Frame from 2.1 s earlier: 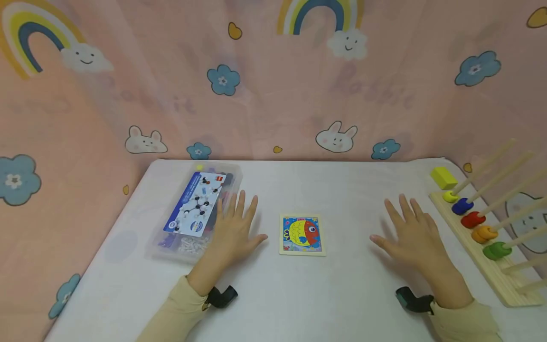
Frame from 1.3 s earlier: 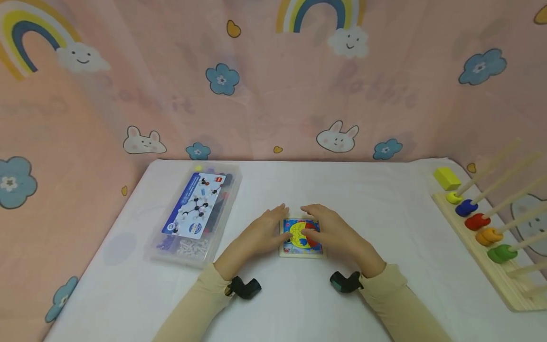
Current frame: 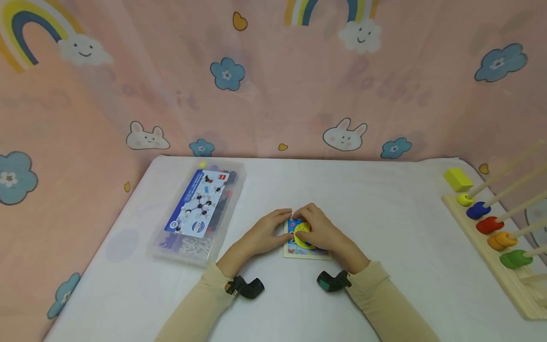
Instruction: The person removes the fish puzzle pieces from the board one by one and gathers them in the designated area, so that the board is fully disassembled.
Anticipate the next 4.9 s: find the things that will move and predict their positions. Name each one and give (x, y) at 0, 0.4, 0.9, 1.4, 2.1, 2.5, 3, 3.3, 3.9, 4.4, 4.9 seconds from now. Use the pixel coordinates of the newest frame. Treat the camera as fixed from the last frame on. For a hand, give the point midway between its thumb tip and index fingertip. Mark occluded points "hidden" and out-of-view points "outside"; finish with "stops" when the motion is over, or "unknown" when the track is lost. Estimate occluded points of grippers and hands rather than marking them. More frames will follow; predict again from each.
blue corner puzzle piece: (293, 224) (294, 224) (293, 223) (295, 222) (307, 217) (336, 209) (348, 208) stops
right hand: (302, 225) (302, 225) (302, 222) (303, 221) (315, 214) (346, 206) (359, 205) (358, 205) (359, 205) (357, 203) (340, 207)

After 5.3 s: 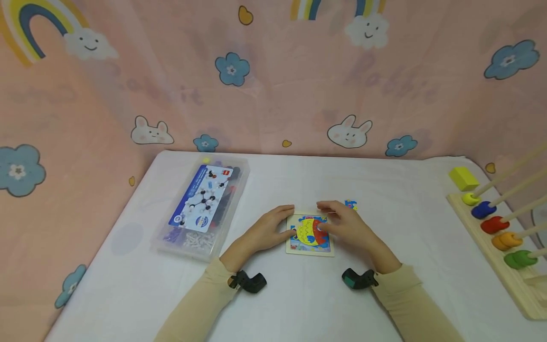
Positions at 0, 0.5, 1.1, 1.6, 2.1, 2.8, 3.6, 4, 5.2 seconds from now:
yellow, blue and red edge puzzle piece: (309, 220) (309, 220) (308, 222) (308, 221) (308, 221) (309, 220) (331, 212) (356, 208) (370, 207)
right hand: (325, 214) (315, 220) (315, 222) (315, 221) (316, 218) (317, 217) (341, 209) (365, 206) (382, 205)

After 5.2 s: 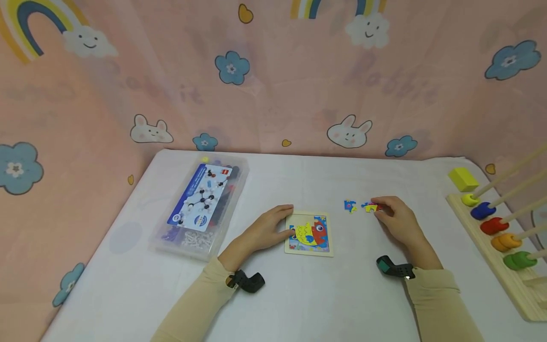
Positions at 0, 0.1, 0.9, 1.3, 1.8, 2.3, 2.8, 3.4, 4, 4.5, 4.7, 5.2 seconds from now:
right hand: (381, 206) (381, 206) (381, 205) (380, 203) (368, 204) (351, 209) (330, 216) (324, 222) stops

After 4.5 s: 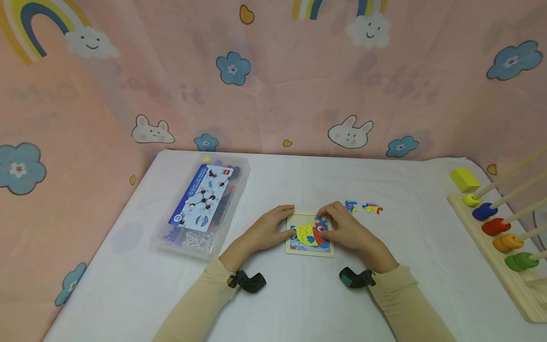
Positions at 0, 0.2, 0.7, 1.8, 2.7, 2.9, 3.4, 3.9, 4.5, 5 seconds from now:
blue and red fish-eye puzzle piece: (321, 223) (321, 223) (321, 223) (322, 222) (366, 212) (379, 211) (393, 210) stops
right hand: (325, 224) (325, 224) (327, 221) (328, 218) (371, 208) (384, 207) (400, 207) (401, 207) (398, 203) (374, 206)

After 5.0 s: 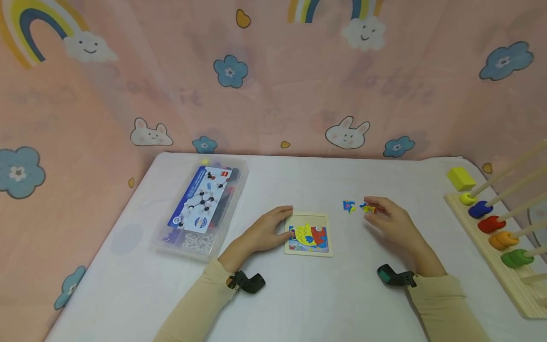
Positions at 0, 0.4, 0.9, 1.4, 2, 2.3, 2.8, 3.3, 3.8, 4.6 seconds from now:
yellow fish-tail puzzle piece: (296, 232) (296, 232) (296, 232) (295, 232) (297, 232) (297, 231) (297, 231) (309, 224) (339, 219) (351, 222)
right hand: (371, 206) (343, 212) (309, 224) (300, 231) (300, 231) (300, 230) (301, 228) (313, 222) (343, 218) (357, 221)

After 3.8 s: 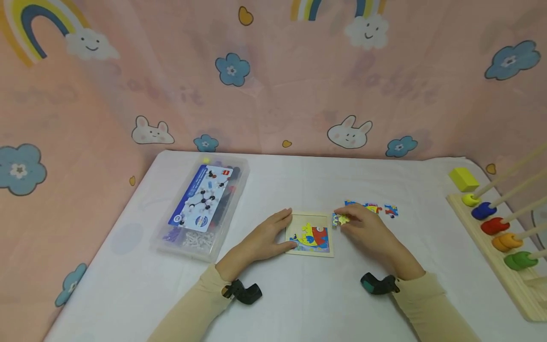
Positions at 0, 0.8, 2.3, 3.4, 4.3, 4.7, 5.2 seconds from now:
yellow fish-tail puzzle piece: (340, 219) (353, 222) stops
right hand: (344, 218) (359, 221) (356, 219) (319, 227) stops

